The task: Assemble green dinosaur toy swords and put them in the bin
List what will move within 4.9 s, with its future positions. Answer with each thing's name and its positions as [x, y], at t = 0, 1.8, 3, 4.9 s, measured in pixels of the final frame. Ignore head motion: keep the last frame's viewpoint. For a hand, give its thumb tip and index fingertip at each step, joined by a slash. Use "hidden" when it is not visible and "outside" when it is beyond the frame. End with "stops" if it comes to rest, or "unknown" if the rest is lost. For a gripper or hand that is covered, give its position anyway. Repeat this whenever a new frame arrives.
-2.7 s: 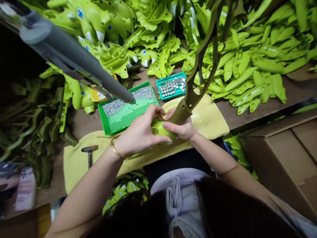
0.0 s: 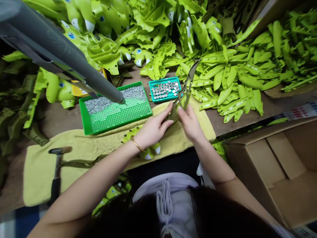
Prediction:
green dinosaur toy sword with olive blades: [146, 147] [140, 151] [144, 151] [145, 148]
green curved plastic cover half: hidden [171, 129] [173, 124] [175, 112]
left hand: [174, 121]/[174, 103] [172, 132]/[166, 132] [172, 135]/[168, 130] [174, 118]/[164, 122]
right hand: [180, 106]/[177, 102] [176, 131]/[169, 122] [175, 127]/[174, 115] [163, 127]/[167, 132]

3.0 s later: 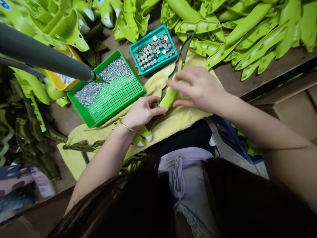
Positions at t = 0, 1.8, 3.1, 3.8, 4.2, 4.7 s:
green dinosaur toy sword with olive blades: [143, 134] [140, 132] [108, 137] [110, 137] [106, 136] [107, 136]
green curved plastic cover half: [169, 97] [167, 80] [148, 110] [148, 110] [150, 105] [148, 106]
gray electric screwdriver: [42, 56] [42, 56] hidden [57, 12] [152, 61] [124, 45]
left hand: [170, 111]/[166, 106] [165, 89]/[157, 98] [144, 125]/[140, 111] [144, 124]/[143, 110] [145, 123]/[146, 111] [144, 123]/[145, 112]
right hand: [173, 101]/[168, 86] [155, 104]/[165, 109] unknown

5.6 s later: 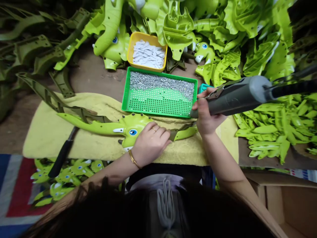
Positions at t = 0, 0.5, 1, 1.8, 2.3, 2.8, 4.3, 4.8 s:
green dinosaur toy sword with olive blades: [135, 128] [136, 129] [137, 129] [134, 129] [133, 128] [134, 129] [135, 135] [137, 133]
green curved plastic cover half: [186, 134] [185, 135] [179, 136] [180, 135] [183, 135] [183, 136] hidden [171, 140]
gray electric screwdriver: [234, 98] [251, 163] [229, 130] [193, 62] [227, 114] [226, 115] hidden [191, 52]
left hand: [170, 140]/[169, 134] [173, 139]/[170, 133] [172, 138]/[170, 132] [167, 141]/[168, 131] [168, 140]/[169, 131] [169, 139]/[170, 130] [130, 147]/[123, 142] [130, 146]/[125, 141]
right hand: [199, 99]/[205, 92] [211, 153]/[226, 135] [188, 130]/[198, 109] [160, 74]/[171, 63] [197, 114]/[208, 93] [187, 116]/[197, 94] unknown

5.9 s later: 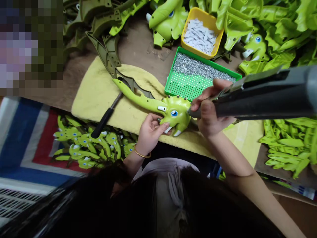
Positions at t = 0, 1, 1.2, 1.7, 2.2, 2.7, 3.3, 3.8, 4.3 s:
green dinosaur toy sword with olive blades: [176, 114] [176, 115] [177, 116] [175, 114] [175, 114] [177, 117] [176, 117] [175, 121] [177, 120]
gray electric screwdriver: [258, 97] [263, 55] [261, 55] [254, 81] [242, 128] [248, 39] [277, 36] [227, 83] [249, 62]
left hand: [171, 124]/[161, 120] [172, 126]/[162, 120] [172, 126]/[162, 120] [176, 133]/[164, 120] [175, 132]/[165, 119] [172, 132]/[167, 120] [173, 137]/[163, 121] stops
right hand: [213, 96]/[227, 71] [228, 55]/[231, 53] [234, 50]/[239, 46] unknown

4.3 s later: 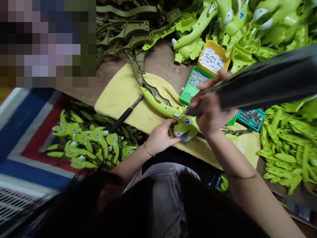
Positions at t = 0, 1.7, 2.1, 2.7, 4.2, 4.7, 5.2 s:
green dinosaur toy sword with olive blades: [187, 124] [187, 126] [194, 128] [199, 129] [199, 132] [139, 128] [103, 113]
green curved plastic cover half: [231, 136] [234, 139] hidden hidden hidden [209, 122] [108, 9]
gray electric screwdriver: hidden hidden hidden [248, 60] [304, 78] outside outside
left hand: [181, 138]/[177, 125] [175, 109]/[167, 107] [177, 112]/[168, 109] [172, 106]/[164, 103] [182, 130]/[188, 116] [125, 138]/[122, 127] [110, 138]/[97, 122]
right hand: [205, 90]/[218, 69] [192, 97]/[196, 72] [215, 76]/[216, 55] [218, 68]/[212, 56] [265, 71]/[264, 69] unknown

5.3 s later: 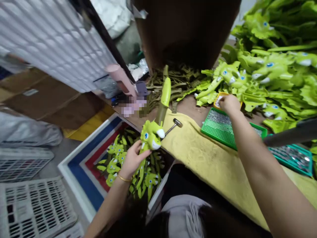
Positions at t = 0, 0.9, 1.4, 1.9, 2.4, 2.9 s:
green dinosaur toy sword with olive blades: [152, 135] [168, 129] [173, 126] [175, 124] [172, 126] [158, 128]
green curved plastic cover half: [166, 92] [189, 86] [191, 86] [192, 84] [187, 83] [165, 87]
small white plastic horn: hidden [225, 99] [224, 99] [182, 133] [178, 134] [161, 136]
left hand: [153, 151]/[147, 141] [166, 147]/[163, 145] [171, 142]/[169, 144] [173, 138]/[173, 142] [170, 141]/[170, 142] [156, 144]/[159, 146]
right hand: [219, 102]/[218, 101] [226, 100]/[226, 101] [228, 100]/[230, 103] [181, 136]/[182, 136] [179, 136]/[179, 140] [162, 136]/[164, 135]

